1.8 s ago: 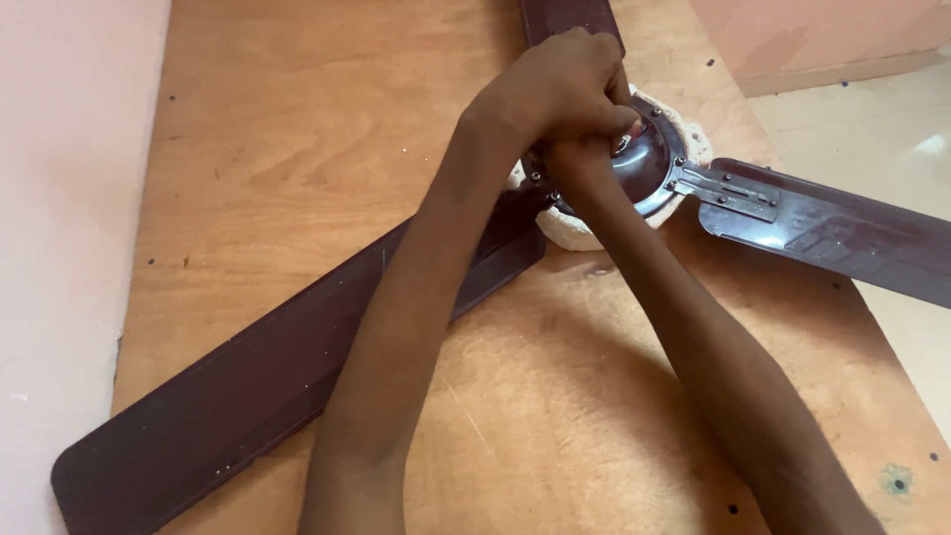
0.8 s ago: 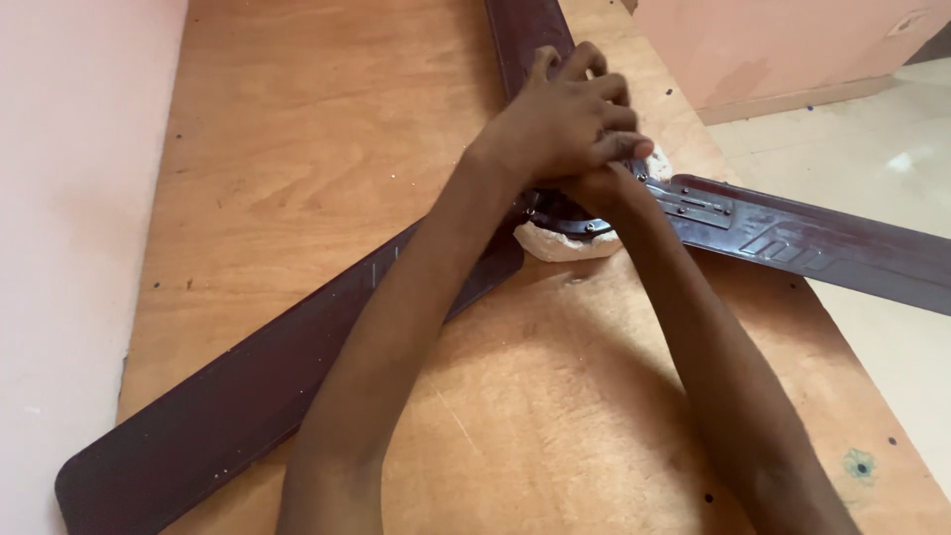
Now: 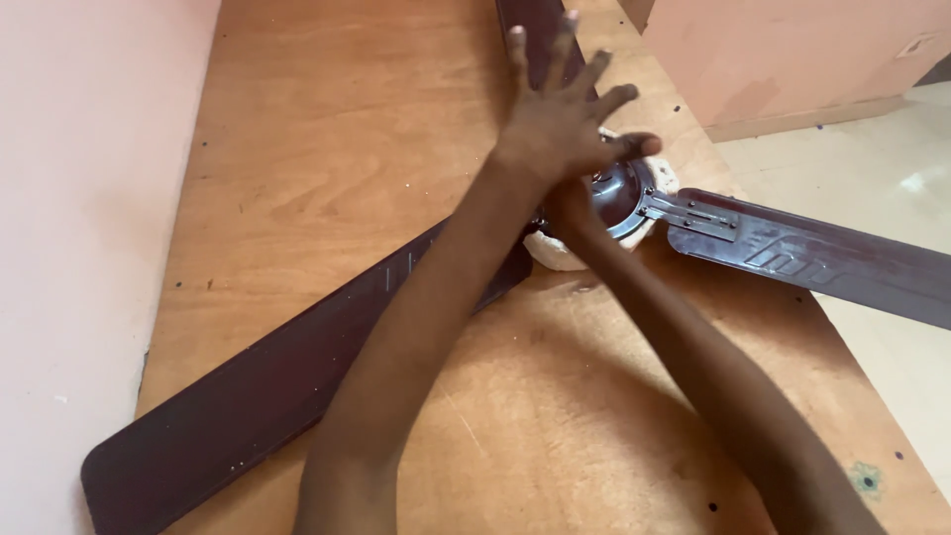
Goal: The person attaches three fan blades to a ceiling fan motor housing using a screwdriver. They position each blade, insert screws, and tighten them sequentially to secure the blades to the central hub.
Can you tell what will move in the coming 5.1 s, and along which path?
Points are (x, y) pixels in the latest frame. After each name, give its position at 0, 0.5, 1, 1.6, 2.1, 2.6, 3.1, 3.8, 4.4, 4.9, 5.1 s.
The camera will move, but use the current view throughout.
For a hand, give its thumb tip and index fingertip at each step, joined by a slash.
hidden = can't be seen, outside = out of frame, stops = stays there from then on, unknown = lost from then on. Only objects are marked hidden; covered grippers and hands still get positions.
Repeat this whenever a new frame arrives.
left hand: (657, 149)/(632, 89) (633, 151)/(630, 75) (669, 172)/(665, 95) (636, 152)/(614, 83) (650, 152)/(633, 83) (637, 142)/(630, 65) (624, 147)/(637, 70) (643, 160)/(643, 85) (641, 155)/(643, 88) (633, 154)/(627, 92) (618, 151)/(600, 100)
right hand: (528, 173)/(529, 143) (537, 177)/(523, 153) (542, 173)/(538, 147) (540, 146)/(537, 169) (552, 149)/(541, 164) (533, 150)/(522, 139) (538, 154)/(536, 165) (533, 175)/(531, 135) (541, 168)/(532, 141) (525, 161)/(522, 128) (512, 158)/(514, 130)

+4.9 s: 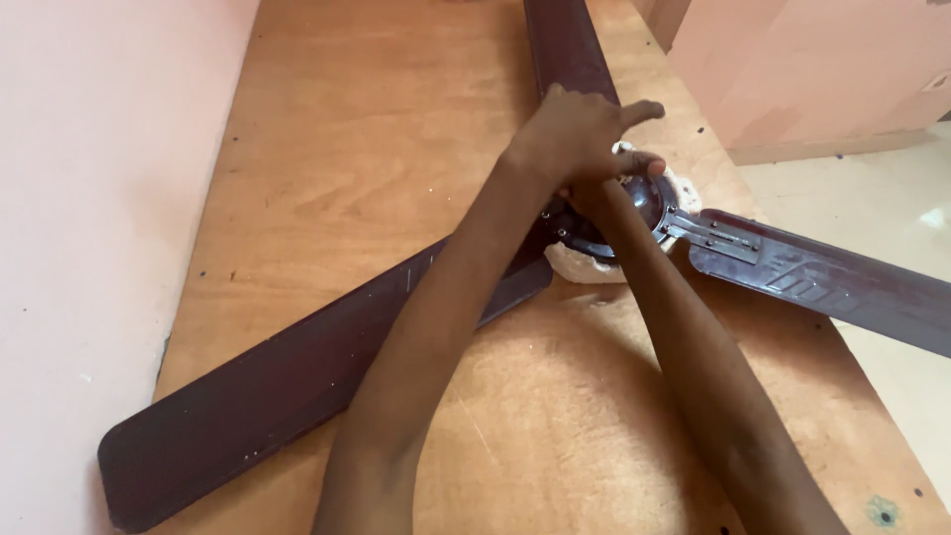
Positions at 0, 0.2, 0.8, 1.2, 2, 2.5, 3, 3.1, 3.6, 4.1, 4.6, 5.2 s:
black-handled screwdriver: hidden hidden hidden hidden hidden hidden hidden hidden (684, 160) (700, 239) (687, 248) (657, 245)
left hand: (657, 168)/(653, 107) (642, 165)/(625, 114) (657, 154)/(624, 134) (658, 154)/(621, 138) (641, 151)/(602, 142) (640, 168)/(604, 149) (662, 172)/(609, 167) (671, 174)/(623, 164) (620, 196)/(614, 155) (606, 288)/(612, 242) (600, 299)/(615, 250) (601, 301)/(616, 252)
right hand: (544, 171)/(544, 138) (532, 167)/(535, 139) (544, 169)/(541, 149) (540, 156)/(529, 144) (534, 160)/(531, 146) (546, 182)/(533, 159) (518, 175)/(522, 149) (524, 177)/(523, 149) (659, 177)/(682, 143) (688, 228)/(774, 205) (667, 242)/(732, 211) (668, 241)/(673, 196)

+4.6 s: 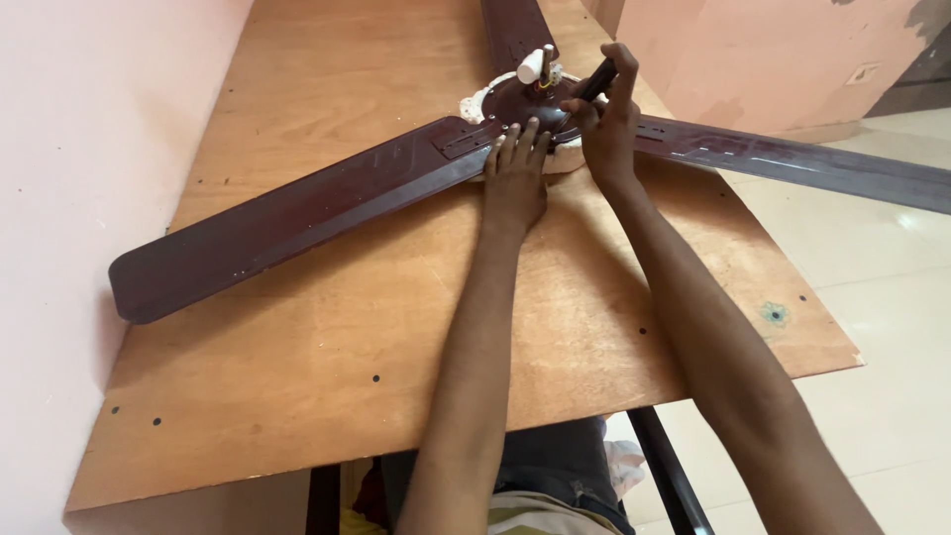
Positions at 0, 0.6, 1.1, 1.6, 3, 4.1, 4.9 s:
black-handled screwdriver: (585, 94) (563, 92) (561, 89) (561, 89) (621, 99) (613, 93) (604, 94)
left hand: (537, 178)/(544, 132) (538, 179)/(544, 131) (519, 177)/(523, 135) (509, 160)/(507, 129) (593, 163)/(564, 110) (585, 169)/(573, 117) (581, 163)/(569, 117)
right hand: (574, 98)/(607, 48) (573, 96)/(564, 39) (538, 92)/(558, 40) (551, 106)/(559, 36) (607, 104)/(650, 40) (603, 111)/(632, 42) (612, 102)/(629, 39)

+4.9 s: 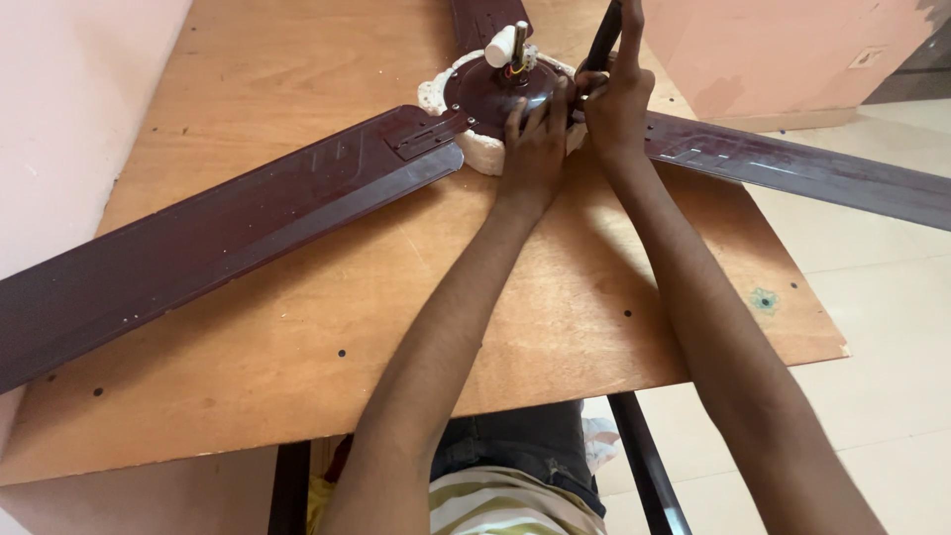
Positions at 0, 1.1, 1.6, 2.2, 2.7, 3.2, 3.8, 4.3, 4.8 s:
maroon three-blade ceiling fan: (508, 97) (523, 98) (542, 103) (574, 93) (533, 92) (538, 85) (533, 95) stops
black-handled screwdriver: (599, 56) (691, 122) (719, 143) (637, 217) (440, 243) (543, 34) (526, 31) (517, 43) (509, 41)
left hand: (570, 131)/(560, 80) (572, 152)/(534, 89) (584, 165)/(563, 96) (539, 152)/(570, 89) (491, 136)/(489, 118) (489, 164)/(468, 94) (473, 173)/(459, 102) (484, 98)/(491, 73) (488, 105)/(495, 87)
right hand: (606, 67)/outside (631, 104)/(628, 103) (647, 119)/(646, 117) (610, 166)/(631, 160) (391, 189)/(393, 200) (538, 39)/outside (524, 23)/outside (511, 40)/outside (509, 34)/outside

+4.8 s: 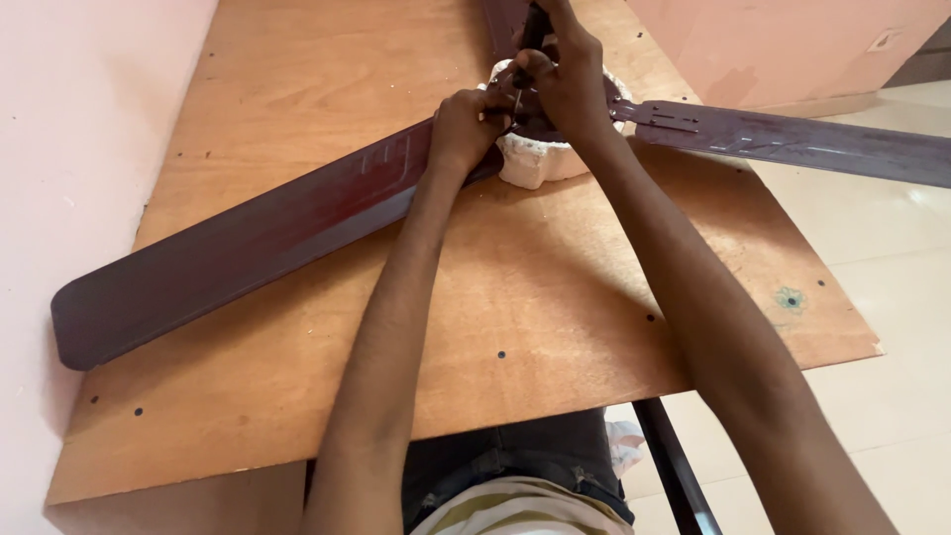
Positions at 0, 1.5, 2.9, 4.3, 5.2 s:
left hand: (507, 120)/(514, 101) (516, 113)/(515, 101) (512, 113)/(511, 106) (516, 43)/(516, 52) (528, 44)/(516, 46)
right hand: (527, 50)/outside (520, 57)/outside (500, 60)/(498, 14) (516, 55)/outside (531, 49)/outside

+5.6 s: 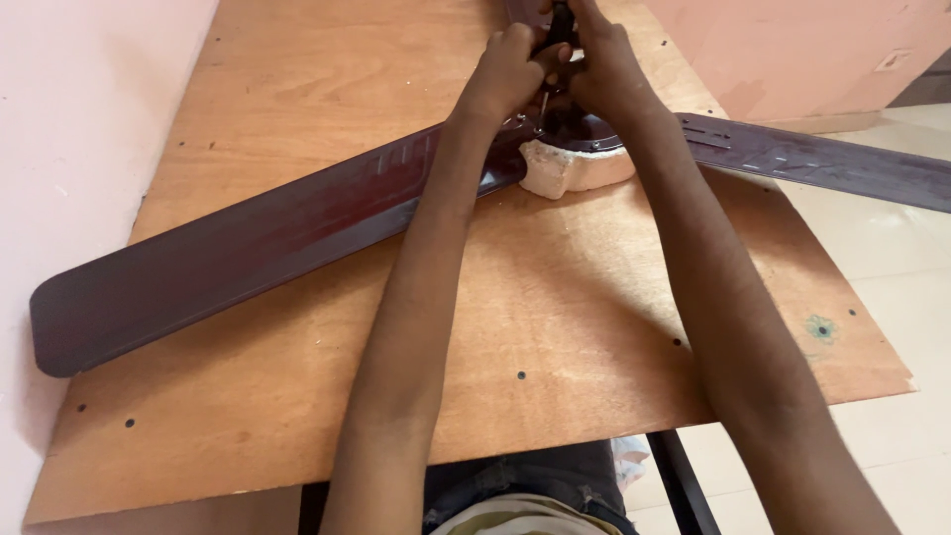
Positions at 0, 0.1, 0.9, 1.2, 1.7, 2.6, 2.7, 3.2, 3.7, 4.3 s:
black-handled screwdriver: (554, 59) (555, 61) (548, 65) (547, 66) (546, 67) (648, 86) stops
left hand: (567, 44)/(552, 56) (570, 42)/(553, 54) (560, 46)/(549, 64) (549, 53)/(545, 70) (545, 60)/(554, 62) (585, 137)/(601, 121) stops
right hand: (563, 48)/(551, 1) (564, 42)/(550, 1) (555, 68)/outside (548, 74)/outside (550, 61)/(549, 7) (659, 92)/(669, 26) (657, 93)/(665, 29) (653, 91)/(665, 35) stops

